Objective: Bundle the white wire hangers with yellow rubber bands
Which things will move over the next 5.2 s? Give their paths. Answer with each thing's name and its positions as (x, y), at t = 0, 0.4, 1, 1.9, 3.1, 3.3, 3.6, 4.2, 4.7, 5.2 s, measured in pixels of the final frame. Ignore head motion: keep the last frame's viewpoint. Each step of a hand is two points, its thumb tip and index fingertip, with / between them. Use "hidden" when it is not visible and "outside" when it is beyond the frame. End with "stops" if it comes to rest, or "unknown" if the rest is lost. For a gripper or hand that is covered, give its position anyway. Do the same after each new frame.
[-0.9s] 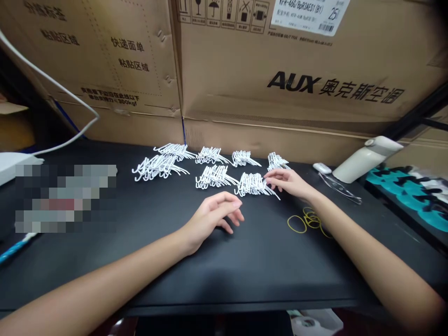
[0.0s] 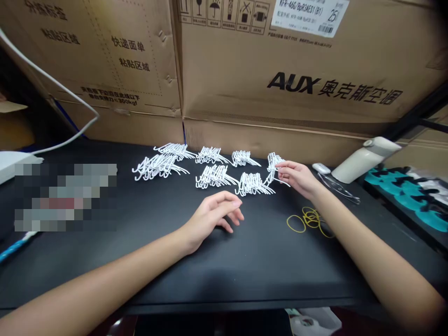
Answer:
bunch of white wire hangers: (274, 176) (275, 181) (283, 182) (282, 163) (251, 202) (251, 200) (250, 200) (248, 203) (244, 201) (234, 191)
left hand: (243, 203)/(241, 208) (242, 202)/(241, 207) (243, 203)/(242, 207) (241, 201)/(240, 206) (246, 206)/(243, 202) (243, 202)/(241, 198) (247, 204)/(244, 196) (250, 208)/(246, 196) (254, 219)/(246, 202) (243, 203)/(234, 190)
right hand: (278, 171)/(276, 168) (279, 176)/(281, 176) (290, 182)/(286, 184) (282, 172)/(282, 173) (260, 205)/(256, 205) (260, 200)/(255, 200) (258, 198)/(254, 198) (256, 199)/(253, 197) (254, 208)/(248, 205) (277, 171)/(273, 173)

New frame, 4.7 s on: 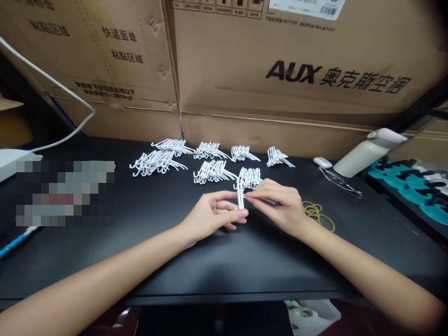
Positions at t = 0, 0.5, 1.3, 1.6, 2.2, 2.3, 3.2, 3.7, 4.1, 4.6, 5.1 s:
bunch of white wire hangers: (241, 195) (231, 186) (235, 185) (242, 191) (238, 186) (237, 184) (237, 195) (240, 194) (245, 193) (242, 192) (240, 196)
white wire hanger: hidden hidden (261, 181) (280, 186) (261, 174) (266, 166) (243, 190) hidden hidden hidden hidden
left hand: (250, 213)/(243, 196) (240, 197)/(231, 185) (240, 202)/(232, 186) (241, 206)/(239, 190) (241, 203)/(236, 185) (241, 204)/(236, 185) (243, 210)/(242, 195) (242, 211)/(242, 192) (243, 209)/(242, 193) (241, 212)/(243, 192) (237, 219)/(244, 198)
right hand: (251, 202)/(245, 199) (275, 165)/(272, 167) (270, 182)/(269, 185) (290, 185)/(287, 186) (272, 177)/(269, 179) (277, 174)/(274, 174) (255, 193)/(254, 192) (254, 197)/(253, 200) (258, 192)/(257, 196) (254, 199)/(250, 200) (251, 203)/(247, 203)

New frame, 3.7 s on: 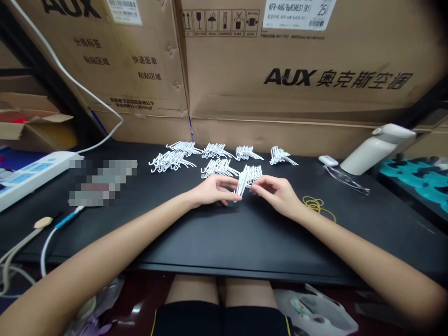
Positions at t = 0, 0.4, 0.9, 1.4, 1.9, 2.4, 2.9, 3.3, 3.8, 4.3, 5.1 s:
bunch of white wire hangers: (241, 186) (245, 185) (242, 183) (240, 187) (240, 190) (241, 188) (242, 188) (244, 188) (239, 195) (232, 182) (232, 182)
white wire hanger: hidden hidden hidden hidden hidden hidden hidden hidden hidden (261, 175) (286, 167)
left hand: (242, 200)/(244, 185) (242, 198)/(244, 186) (241, 200)/(244, 185) (237, 206)/(245, 190) (239, 207)/(246, 192) (241, 190)/(244, 188) (242, 198)/(244, 185) (242, 198)/(244, 185) (247, 205)/(247, 201) (238, 183)/(241, 184) (237, 182)/(240, 182)
right hand: (253, 188)/(253, 191) (256, 183)/(257, 188) (252, 189)/(250, 191) (250, 192)/(247, 193) (248, 193)/(247, 194) (248, 197)/(247, 195) (248, 196)/(247, 196) (248, 196)/(248, 198) (247, 201)/(246, 205) (267, 175)/(266, 176) (291, 174)/(293, 177)

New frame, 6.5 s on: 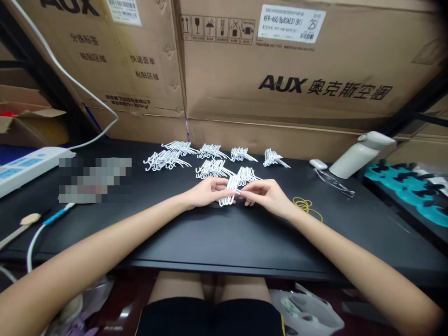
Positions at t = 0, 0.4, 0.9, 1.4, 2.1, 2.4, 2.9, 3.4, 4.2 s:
bunch of white wire hangers: (230, 190) (229, 191) (229, 191) (229, 191) (227, 185) (226, 183) (225, 181) (227, 182) (228, 186)
white wire hanger: hidden hidden hidden hidden hidden (253, 177) (271, 185) (259, 171) (235, 183)
left hand: (237, 194)/(239, 193) (237, 194)/(239, 195) (236, 195)/(241, 197) (237, 194)/(238, 198) (233, 185)/(236, 186) (231, 183)/(235, 183) (230, 181)/(234, 182) (233, 184)/(236, 184) (236, 187)/(238, 187)
right hand: (243, 194)/(241, 196) (242, 195)/(241, 197) (239, 199)/(240, 200) (239, 199)/(240, 200) (260, 173)/(261, 174) (261, 179)/(260, 181) (280, 190)/(282, 191) (266, 182)/(266, 181) (242, 191)/(243, 190)

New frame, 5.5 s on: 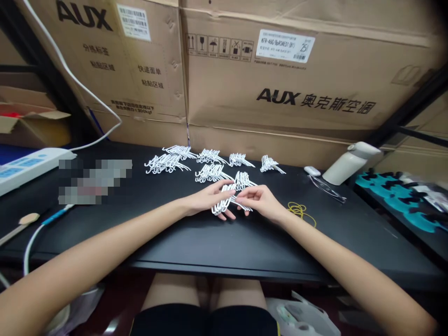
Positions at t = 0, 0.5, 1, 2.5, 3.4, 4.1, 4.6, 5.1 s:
bunch of white wire hangers: (226, 199) (225, 200) (220, 188) (224, 194) (227, 195) (221, 188) (220, 187) (224, 190)
white wire hanger: hidden hidden (248, 180) (247, 184) (234, 192) hidden hidden hidden
white wire hanger: hidden hidden hidden hidden hidden (250, 181) (259, 182) (253, 180)
left hand: (236, 191)/(238, 186) (238, 195)/(240, 192) (228, 177)/(230, 177) (234, 189)/(236, 181) (236, 192)/(239, 179) (230, 179)/(230, 173) (228, 178)/(228, 172) unknown
right hand: (236, 202)/(236, 203) (234, 204)/(234, 207) (257, 181)/(257, 183) (258, 189)/(257, 190) (244, 197)/(243, 199) (257, 180)/(257, 182) (268, 188)/(269, 190) (265, 187)/(267, 189)

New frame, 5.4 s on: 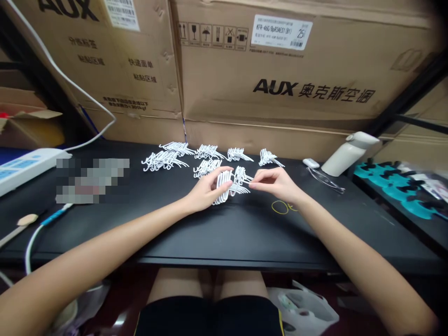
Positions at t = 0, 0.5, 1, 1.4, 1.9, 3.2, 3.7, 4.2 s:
white wire hanger: hidden hidden hidden hidden (244, 176) (258, 159) (233, 179) (230, 181)
left hand: (232, 185)/(234, 171) (232, 186)/(234, 173) (232, 183)/(233, 169) (234, 186)/(235, 175) (233, 182)/(234, 172) (232, 179)/(230, 180) (232, 179)/(232, 175) (231, 178)/(231, 172)
right hand: (251, 187)/(252, 188) (248, 187)/(248, 190) (241, 190)/(240, 192) (239, 194)/(239, 198) (254, 173)/(253, 180) (270, 163)/(271, 165) (246, 182)/(247, 184) (243, 183)/(245, 186)

